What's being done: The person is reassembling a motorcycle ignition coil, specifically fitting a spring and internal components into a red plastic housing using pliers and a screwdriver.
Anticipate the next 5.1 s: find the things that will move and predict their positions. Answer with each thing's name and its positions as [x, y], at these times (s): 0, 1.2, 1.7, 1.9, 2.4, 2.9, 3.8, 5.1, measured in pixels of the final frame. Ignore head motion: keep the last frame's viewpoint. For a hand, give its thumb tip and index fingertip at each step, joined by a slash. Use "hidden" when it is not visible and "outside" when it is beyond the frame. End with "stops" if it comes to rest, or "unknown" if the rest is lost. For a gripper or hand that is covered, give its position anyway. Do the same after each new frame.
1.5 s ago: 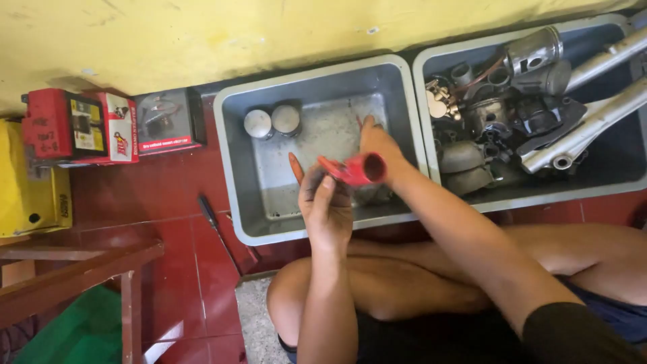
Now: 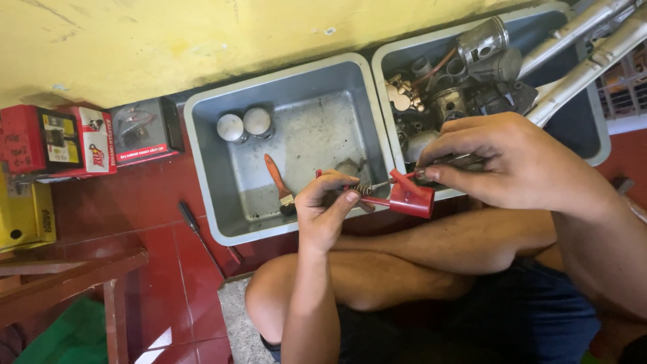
red metal tool with cylinder, spring and T-handles: [392, 196] [403, 227] [406, 209] [408, 207] [402, 198] [388, 185] [385, 191] [388, 228]
slim metal screwdriver tool: [445, 167] [437, 188] [453, 173] [452, 173] [439, 167] [424, 185] [427, 184] [426, 197]
left hand: [356, 195]/[355, 183] [369, 211]/[368, 200] [375, 207]/[373, 198] [376, 208]/[371, 197] [367, 198]/[364, 193] [361, 194]/[357, 189] [345, 195]/[342, 199] [358, 188]/[357, 179]
right hand: [437, 177]/[424, 167] [442, 189]/[433, 192] [443, 185]/[435, 185] [445, 189]/[436, 187] [438, 182]/[432, 182] [437, 201]/[433, 191] [439, 196]/[410, 179] [411, 232]/[405, 209]

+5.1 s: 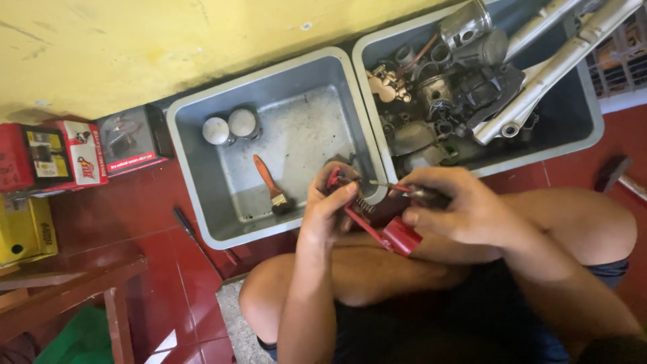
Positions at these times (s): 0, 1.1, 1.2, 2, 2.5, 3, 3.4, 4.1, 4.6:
red metal tool with cylinder, spring and T-handles: [382, 224] [364, 242] [366, 251] [387, 311] [395, 326] [392, 312] [422, 347] [397, 317] [382, 295]
slim metal screwdriver tool: [419, 193] [414, 244] [416, 252] [443, 292] [451, 327] [447, 289] [455, 300] [416, 252] [400, 261]
left hand: [351, 185]/[350, 176] [335, 182]/[340, 187] [337, 190]/[340, 197] [375, 297]/[355, 295] [370, 258]/[368, 262] [367, 264]/[357, 270] outside [344, 264]/[344, 261] [340, 252]/[338, 249]
right hand: [404, 229]/[398, 206] [398, 265]/[390, 240] [403, 268]/[391, 247] [428, 325]/[424, 297] [437, 344]/[431, 333] [433, 314]/[426, 295] [446, 326]/[435, 308] [416, 270]/[413, 260] [409, 275]/[402, 255]

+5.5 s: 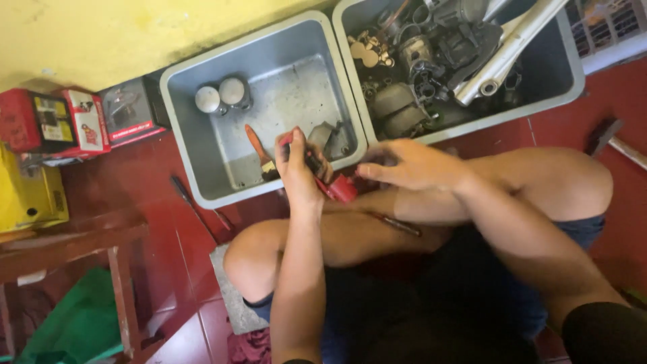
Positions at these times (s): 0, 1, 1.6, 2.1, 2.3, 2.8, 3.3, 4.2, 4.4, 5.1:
red metal tool with cylinder, spring and T-handles: [329, 177] [341, 166] [337, 166] [343, 166] [345, 163] [351, 147] [352, 150] [346, 155] stops
left hand: [292, 131]/[294, 137] [333, 119]/[332, 127] [323, 116]/[321, 123] [309, 113]/[329, 117] [308, 115]/[336, 129] [334, 128]/[337, 125] [340, 126]/[336, 124] [349, 128]/[350, 132] [345, 129]/[344, 131] [356, 135]/[355, 138]
right hand: [361, 172]/[361, 171] [376, 178]/[362, 168] [368, 174]/[355, 162] [374, 179]/[368, 168] [373, 171]/[368, 162] [383, 152]/[378, 148] [373, 172]/[371, 148] [373, 176]/[357, 166] [373, 175]/[376, 159] [375, 166]/[361, 169]

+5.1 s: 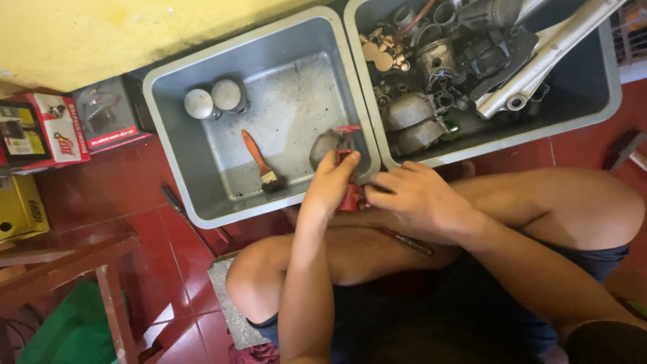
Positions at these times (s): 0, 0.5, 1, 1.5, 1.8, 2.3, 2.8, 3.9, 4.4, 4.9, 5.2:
red metal tool with cylinder, spring and T-handles: [350, 180] [361, 173] [356, 175] [353, 175] [356, 178] [352, 180] [366, 202] [367, 191] [378, 182] [362, 180] [364, 180]
left hand: [358, 155]/[356, 156] [359, 154]/[350, 148] [357, 147]/[353, 147] [345, 144]/[345, 144] [349, 148]/[353, 152] [332, 177]/[351, 171] [371, 223]/[377, 199] [354, 164]/[372, 172] [370, 174]/[382, 165] [347, 163]/[365, 167] [351, 157]/[357, 154]
right hand: [379, 193]/[364, 196] [371, 199]/[375, 186] [368, 202]/[376, 191] [373, 193]/[374, 190] [370, 207]/[372, 194] [375, 193]/[378, 181] [377, 196]/[375, 184] [370, 196]/[371, 189] [377, 205]/[377, 193] [383, 184]/[376, 159] [383, 174]/[380, 160]

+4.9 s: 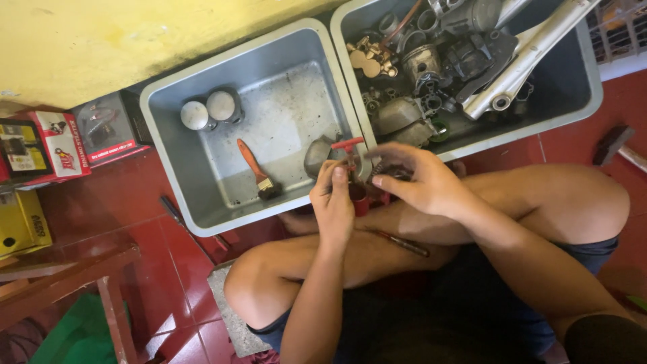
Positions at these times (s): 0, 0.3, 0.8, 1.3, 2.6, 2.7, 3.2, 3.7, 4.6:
red metal tool with cylinder, spring and T-handles: [356, 182] [358, 182] [361, 182] [362, 178] [359, 177] [359, 177] [361, 177] [359, 177] [362, 165]
left hand: [340, 166]/[358, 169] [344, 160]/[351, 157] [348, 162]/[354, 158] [350, 163]/[360, 155] [343, 164]/[354, 155] [342, 166]/[352, 158] [350, 163]/[353, 153] [344, 164]/[356, 154] [362, 176]/[366, 169]
right hand: [376, 186]/[368, 161] [376, 175]/[373, 162] [372, 184]/[369, 167] [371, 186]/[366, 170] [366, 189]/[363, 177] [365, 192]/[362, 180] [367, 181]/[360, 169] [361, 185]/[363, 175] [363, 177]/[364, 162]

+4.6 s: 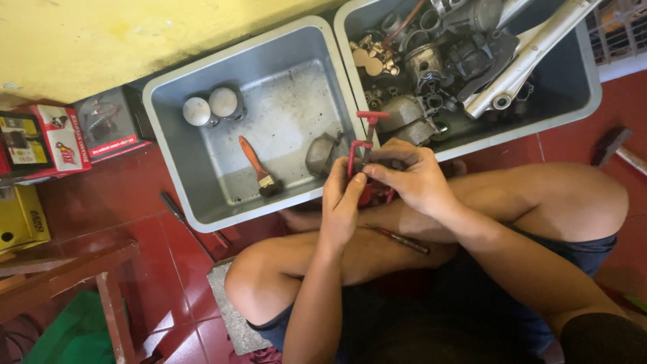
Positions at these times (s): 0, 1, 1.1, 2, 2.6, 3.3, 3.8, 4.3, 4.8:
red metal tool with cylinder, spring and T-handles: [365, 164] [375, 171] [374, 171] [372, 171] [375, 176] [377, 171] [377, 166] [382, 163] [381, 158]
left hand: [364, 175]/[368, 168] [368, 180]/[376, 178] [383, 190]/[379, 181] [374, 187]/[372, 182] [367, 186]/[375, 181] [373, 180]/[377, 176] [371, 179]/[373, 172] [375, 173]/[376, 168] [374, 173]/[377, 172]
right hand: [366, 175]/[366, 161] [368, 156]/[375, 136] [368, 156]/[375, 138] [362, 156]/[372, 138] [378, 157]/[381, 151] [385, 152]/[385, 143] [381, 155]/[382, 147] [386, 147]/[387, 142] [387, 139]/[388, 137]

